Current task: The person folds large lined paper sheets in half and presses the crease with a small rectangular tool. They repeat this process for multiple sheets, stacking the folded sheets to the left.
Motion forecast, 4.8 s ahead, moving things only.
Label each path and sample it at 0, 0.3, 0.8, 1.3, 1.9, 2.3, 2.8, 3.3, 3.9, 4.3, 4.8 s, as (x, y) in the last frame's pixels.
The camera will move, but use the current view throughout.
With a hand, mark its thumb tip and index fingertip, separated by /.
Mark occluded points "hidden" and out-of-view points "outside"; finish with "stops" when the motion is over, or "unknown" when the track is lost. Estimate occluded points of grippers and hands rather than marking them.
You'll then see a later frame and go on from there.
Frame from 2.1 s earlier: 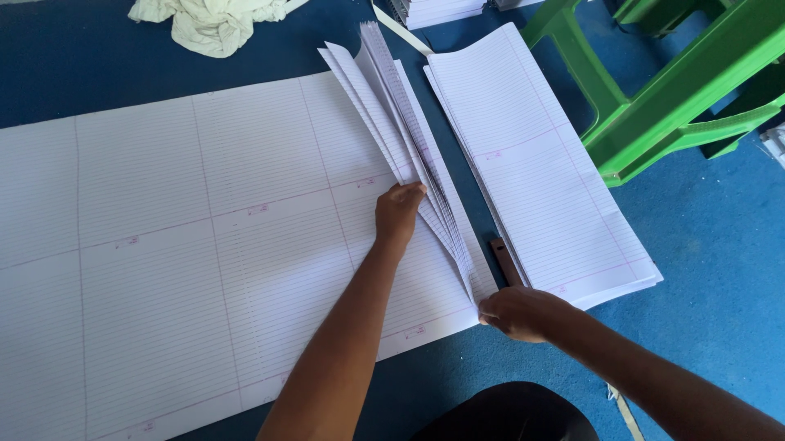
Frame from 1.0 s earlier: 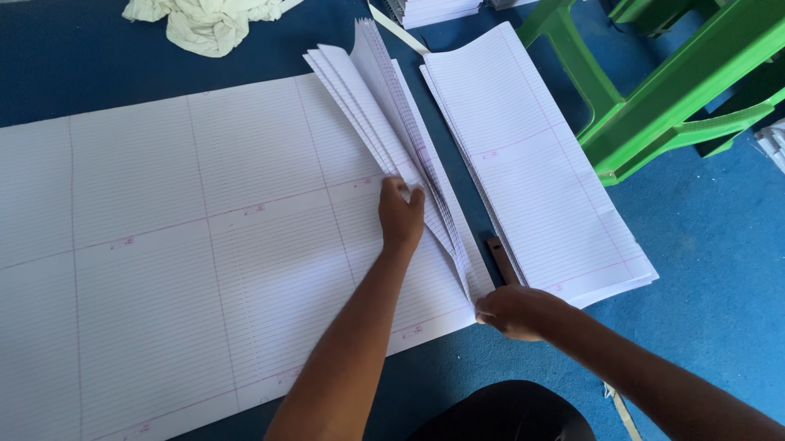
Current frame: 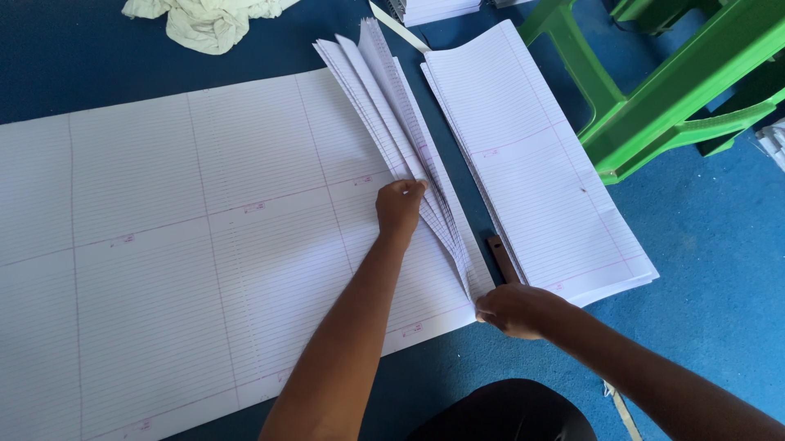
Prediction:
left hand: (426, 182)/(426, 191) (426, 182)/(426, 194) (424, 183)/(419, 199) (425, 197)/(396, 153) (442, 185)/(425, 183) (436, 187)/(425, 182) (426, 196)/(416, 182) (425, 192)/(421, 174) (436, 184)/(421, 175) (425, 191)/(424, 193) (419, 187)/(418, 193)

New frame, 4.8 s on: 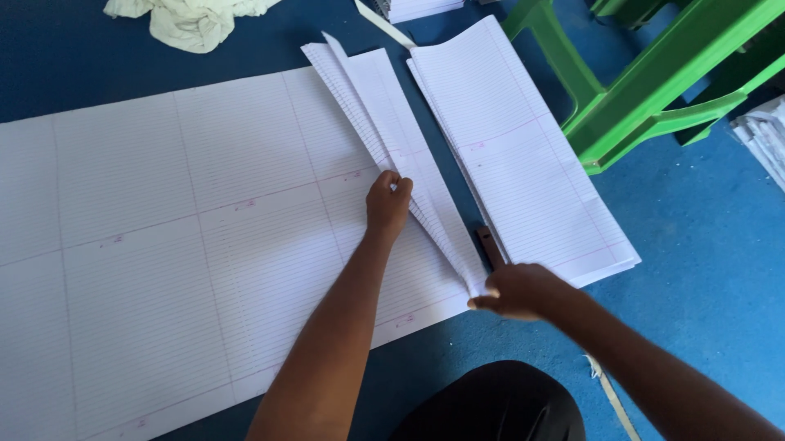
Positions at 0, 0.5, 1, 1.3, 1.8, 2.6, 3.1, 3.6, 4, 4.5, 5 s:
bunch of large lined paper sheets: (200, 216) (197, 214) (200, 212) (204, 208) (206, 214) (205, 212) (198, 215) (190, 219) (180, 225) (176, 228) (182, 220)
left hand: (406, 182)/(406, 189) (403, 179)/(403, 184) (405, 173)/(384, 157) (428, 247)/(424, 229) (450, 322)/(434, 249) (456, 326)/(428, 283) (382, 307)/(408, 321) (244, 349)/(271, 344) (88, 372)/(106, 368) outside outside
right hand: (475, 309)/(502, 307) (414, 233)/(438, 202) (442, 210)/(451, 205) (452, 212)/(456, 192) (454, 209)/(457, 197) (455, 225)/(457, 223) (458, 220)/(464, 210) (459, 223)/(470, 208) (456, 222)/(467, 207) (453, 225)/(464, 207) (443, 224)/(459, 214)

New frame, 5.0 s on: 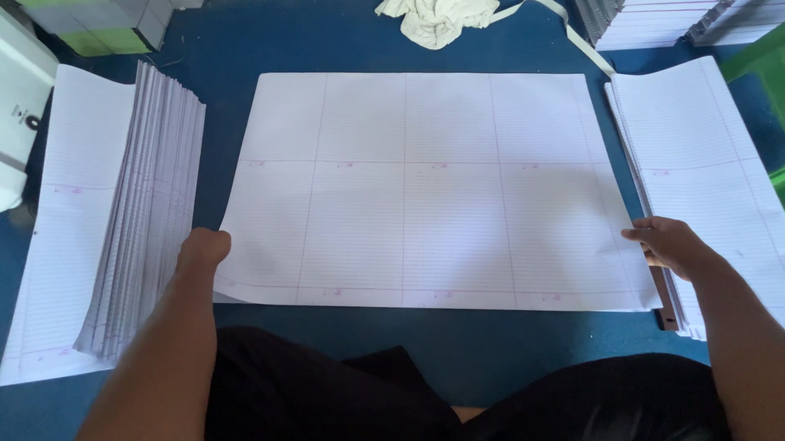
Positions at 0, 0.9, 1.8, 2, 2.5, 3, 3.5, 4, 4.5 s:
bunch of large lined paper sheets: (405, 169) (406, 172) (436, 170) (448, 168) (478, 170) (497, 172) (477, 173) (466, 178) (460, 181)
left hand: (216, 240)/(206, 241) (225, 233)/(221, 237) (261, 229)/(252, 230) (272, 228)/(265, 229) (308, 228)/(304, 231) (338, 232)/(335, 238) (346, 232)/(341, 217) (371, 216)/(369, 219) (392, 212)/(386, 219)
right hand: (619, 231)/(634, 230) (630, 226)/(642, 235) (692, 193)/(701, 204) (699, 180)/(702, 192) (682, 161)/(684, 169) (582, 154)/(584, 167) (483, 194)/(489, 204) (422, 219)/(431, 229) (385, 219)/(395, 230)

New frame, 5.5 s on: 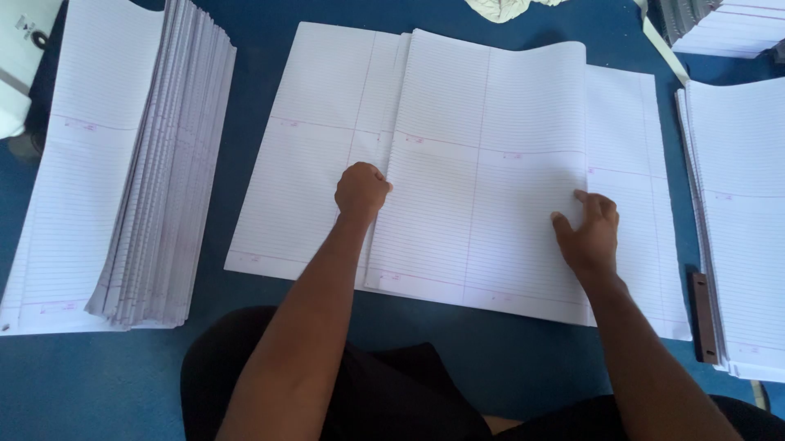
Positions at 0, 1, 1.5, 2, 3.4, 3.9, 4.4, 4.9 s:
bunch of large lined paper sheets: (487, 168) (473, 170) (467, 170) (465, 169) (474, 168) (483, 173) stops
small brown rectangular tool: (704, 317) (704, 317) (704, 317) (704, 317) (704, 317) (704, 317) (704, 317) (731, 341)
left hand: (391, 186)/(383, 187) (371, 189)/(362, 185) (368, 187)/(357, 178) (363, 186)/(355, 173) (376, 187)/(382, 184) (411, 204)/(395, 197) (412, 211)/(421, 173) (406, 206)/(421, 173)
right hand: (555, 218)/(578, 194) (568, 196)/(584, 183) (558, 200)/(577, 179) (564, 194)/(573, 177) (555, 207)/(580, 182) (614, 227)/(628, 209) (702, 296)/(722, 303) (699, 324)/(717, 321)

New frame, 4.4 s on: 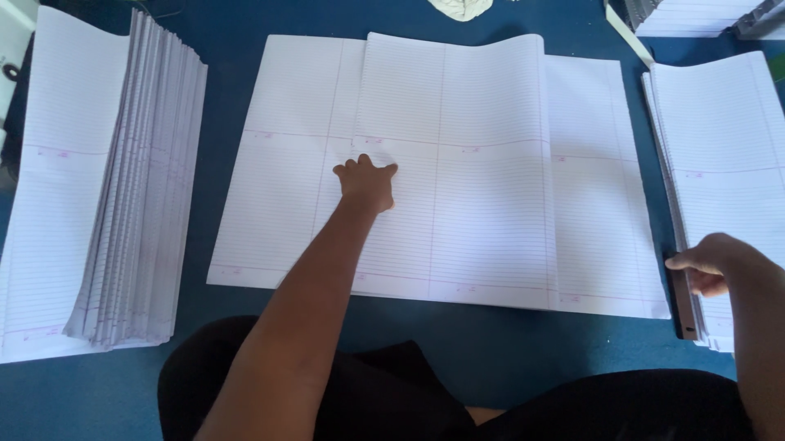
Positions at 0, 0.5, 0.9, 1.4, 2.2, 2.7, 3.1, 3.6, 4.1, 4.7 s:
small brown rectangular tool: (682, 296) (681, 297) (680, 245) (604, 218) (573, 161) (542, 181) (543, 159) (543, 117) (535, 79) (528, 43)
left hand: (386, 205)/(392, 167) (379, 200)/(393, 167) (378, 197)/(391, 162) (384, 189)/(391, 164) (387, 192)/(397, 158) (385, 199)/(395, 160) (384, 196)/(394, 158) (387, 191)/(395, 158) (380, 188)/(392, 158) (376, 185)/(391, 156)
right hand: (671, 264)/(691, 269) (671, 291)/(688, 287) (658, 237)/(691, 240) (597, 223)/(609, 210) (579, 188)/(574, 162) (559, 202)/(542, 194) (554, 186)/(544, 177) (552, 153)/(541, 143) (544, 121)/(544, 114) (546, 94)/(535, 81)

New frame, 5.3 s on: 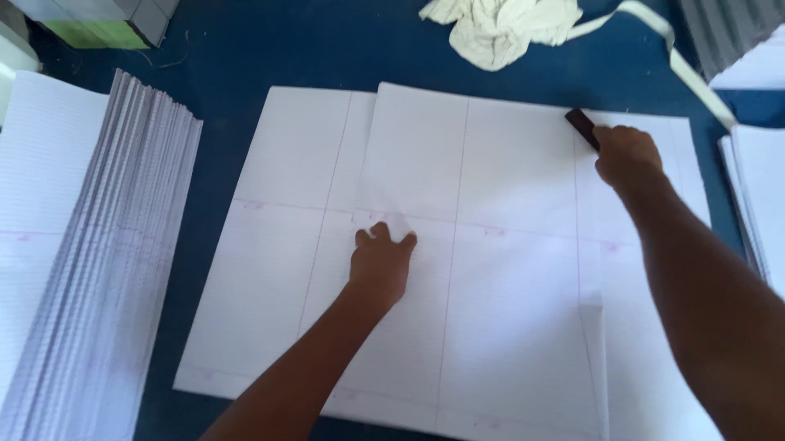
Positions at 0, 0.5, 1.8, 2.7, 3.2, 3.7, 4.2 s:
small brown rectangular tool: (594, 137) (595, 196) (608, 360) (612, 431) (628, 431) (704, 355) (699, 362)
left hand: (392, 270)/(411, 234) (393, 284)/(414, 238) (396, 274)/(395, 263) (405, 291)/(391, 255) (400, 289)/(393, 264) (376, 275)/(364, 256) (354, 272)/(352, 259)
right hand: (607, 154)/(598, 132) (612, 216)/(601, 196) (638, 371)/(612, 349) (634, 427)/(623, 425) (656, 440)/(639, 431) (704, 376)/(715, 354) (682, 355)/(699, 341)

